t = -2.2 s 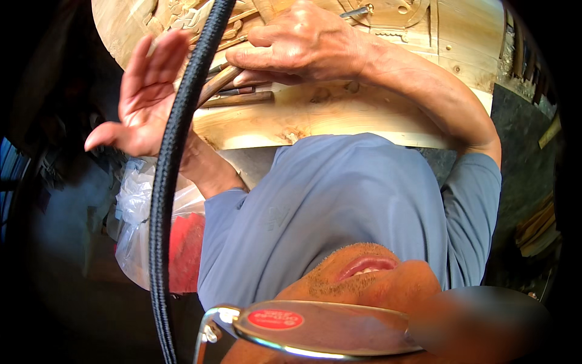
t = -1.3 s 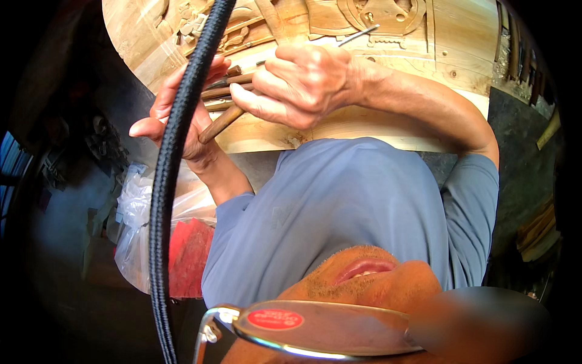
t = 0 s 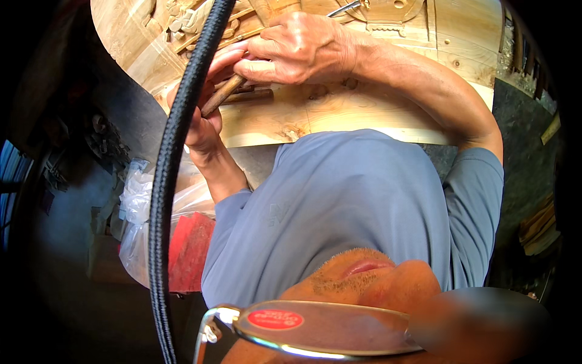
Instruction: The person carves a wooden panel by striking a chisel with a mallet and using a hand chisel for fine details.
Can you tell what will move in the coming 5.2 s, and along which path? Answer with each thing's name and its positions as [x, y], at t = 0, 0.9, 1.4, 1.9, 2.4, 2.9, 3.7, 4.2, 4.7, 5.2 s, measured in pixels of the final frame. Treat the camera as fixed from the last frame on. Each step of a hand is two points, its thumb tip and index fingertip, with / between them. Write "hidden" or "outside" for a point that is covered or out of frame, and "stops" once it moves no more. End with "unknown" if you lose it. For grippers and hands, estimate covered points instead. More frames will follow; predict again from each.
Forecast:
long wooden-handled chisel: [271, 53] [267, 34] [261, 41] [269, 55] [273, 55] [271, 57] [269, 43] [268, 41] [273, 64] [276, 60]
left hand: [175, 109]/[230, 49] [147, 96]/[217, 34] [156, 90]/[225, 34] [157, 123]/[230, 56] [151, 139]/[231, 60] [153, 148]/[230, 64] [137, 118]/[213, 38] [116, 149]/[171, 41] [149, 154]/[221, 64] [163, 136]/[232, 57]
right hand: [262, 67]/[244, 61] [243, 50]/[253, 39] [244, 50]/[247, 38] [260, 64]/[249, 60] [262, 67]/[250, 62] [258, 69]/[255, 64] [261, 54]/[236, 50] [254, 58]/[229, 46] [267, 76]/[246, 71] [271, 71]/[258, 66]

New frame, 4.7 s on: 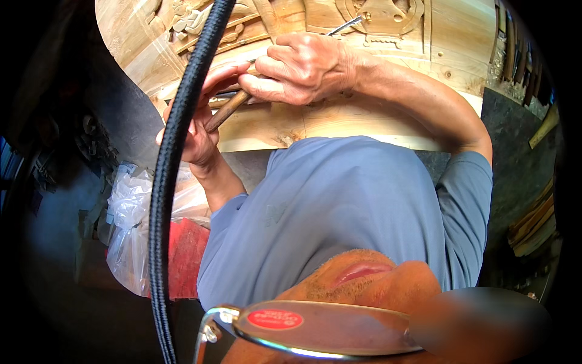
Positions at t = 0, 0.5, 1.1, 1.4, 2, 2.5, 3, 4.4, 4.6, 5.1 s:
long wooden-handled chisel: [277, 69] [280, 66] [273, 52] [271, 45] [270, 50] [273, 73] [274, 67] [280, 110] [324, 113] [432, 142]
left hand: [150, 149]/[226, 66] [168, 131]/[237, 60] [111, 171]/[164, 44] [103, 144]/[162, 45] [128, 125]/[197, 62] [141, 124]/[219, 63] [136, 127]/[223, 60] [136, 126]/[176, 74] [223, 97]/[241, 81] [407, 151]/[410, 137]
right hand: [269, 80]/[249, 74] [273, 76]/[262, 71] [263, 65]/[240, 56] [266, 57]/[247, 40] [263, 57]/[244, 44] [268, 83]/[240, 75] [264, 77]/[241, 71] [267, 113]/[251, 99] [328, 118]/[331, 102] [418, 144]/[444, 143]

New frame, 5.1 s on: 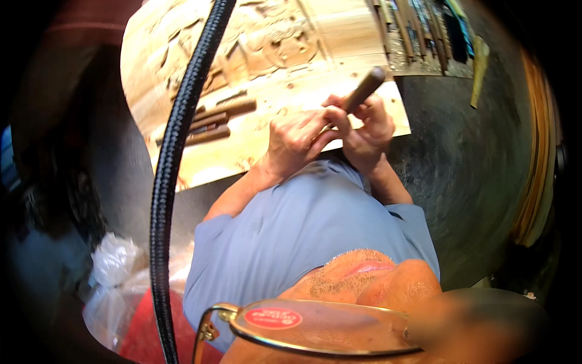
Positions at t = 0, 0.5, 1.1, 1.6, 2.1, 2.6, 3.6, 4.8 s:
long wooden-handled chisel: [344, 108] [216, 76] [235, 60] [232, 71] [237, 68] [235, 62] [320, 47] [279, 109]
wooden mallet: [479, 68] [479, 68] [489, 84] [500, 120] [477, 114] [460, 102] [400, 54] [408, 76]
left hand: [335, 132]/[330, 117] [249, 82]/[243, 75] [275, 54]/[273, 46] [272, 58]/[267, 52] [267, 63]/[264, 59] [267, 60]/[266, 53] [304, 55]/[301, 49] [285, 82]/[279, 76]
right hand: [328, 108]/[344, 96] [481, 83]/[493, 89] [480, 87]/[484, 96] [497, 105]/[493, 108] [473, 97]/[471, 96] [450, 86]/[452, 84] [418, 49]/[429, 19] [391, 80]/[414, 64]

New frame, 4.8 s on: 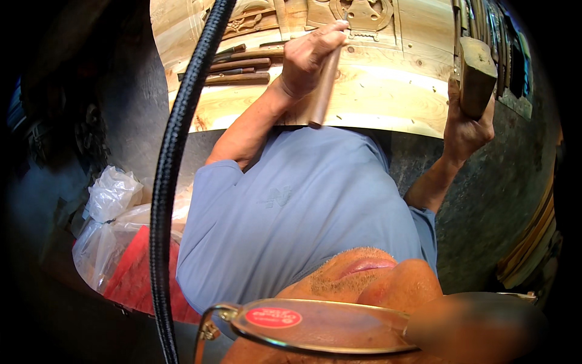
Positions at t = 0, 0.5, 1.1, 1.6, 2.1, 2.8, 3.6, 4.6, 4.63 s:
long wooden-handled chisel: [331, 68] [365, 72] [370, 72] [375, 69] [390, 45] [337, 23] outside outside outside
wooden mallet: [475, 89] [477, 95] [473, 94] [481, 142] [463, 112] [504, 163] [496, 137] [506, 119] [514, 121]
left hand: [344, 43]/[342, 35] [358, 51]/[365, 43] [360, 49]/[368, 43] [364, 48]/[368, 45] [368, 33]/[376, 28] [341, 19]/[347, 12] [341, 3]/outside outside outside
right hand: [452, 81]/[477, 78] [453, 87]/[477, 84] [447, 87]/[475, 82] [464, 104]/[486, 111] [465, 109]/[514, 125] [494, 119]/[520, 131] [471, 106]/[491, 112] [484, 95]/[510, 104] [490, 93]/[516, 104]

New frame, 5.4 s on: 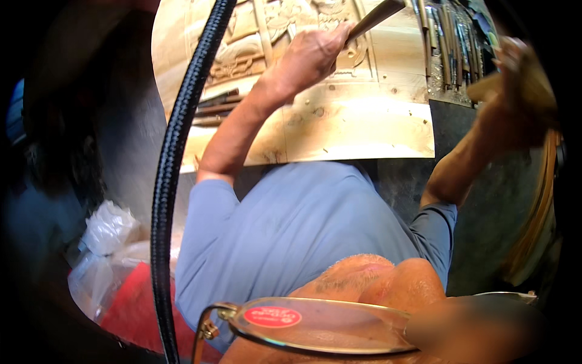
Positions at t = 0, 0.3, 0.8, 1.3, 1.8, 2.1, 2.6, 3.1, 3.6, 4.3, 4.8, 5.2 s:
long wooden-handled chisel: [362, 27] [316, 9] [312, 73] [356, 99] [450, 77] [467, 11] outside [456, 15] [414, 55] [380, 62] [383, 58] [414, 66]
wooden mallet: [520, 89] [458, 44] [498, 110] [500, 88] [500, 104] stops
left hand: [334, 46]/[347, 28] [325, 36]/[331, 26] [303, 94]/[306, 81] [334, 113]/[343, 100] [366, 86]/[366, 54] [340, 104]/[333, 71] [338, 101]/[330, 70] [389, 151]/[395, 118] [366, 145]/[373, 125] [322, 139]/[327, 130] [322, 137]/[326, 129] [321, 130]/[322, 124]

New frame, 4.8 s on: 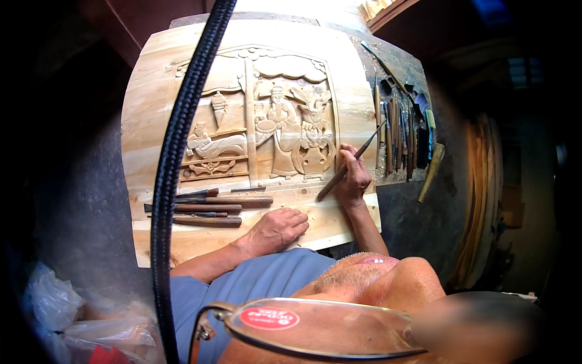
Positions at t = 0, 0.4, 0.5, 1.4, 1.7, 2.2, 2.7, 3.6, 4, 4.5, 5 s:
long wooden-handled chisel: [353, 159] [384, 169] [409, 169] [252, 178] [261, 183] [267, 188] [264, 185] [262, 190] [264, 188] [265, 187] [261, 185]
left hand: [299, 232]/[303, 225] [301, 227]/[303, 222] [301, 228]/[304, 221] [303, 209]/[287, 166] [295, 208]/[286, 174] [293, 211]/[285, 182] [296, 215]/[287, 186] [292, 215]/[281, 191] [297, 215]/[284, 191] [299, 214]/[286, 189] unknown
right hand: [345, 156]/[345, 150] [379, 160]/[377, 154] [405, 161]/[407, 153] [244, 183]/[246, 165] [235, 205]/[258, 184] [243, 218]/[267, 190] [239, 203]/[249, 183] [245, 218]/[260, 193] [244, 217]/[263, 193] [242, 220]/[263, 192] [237, 213]/[257, 187]

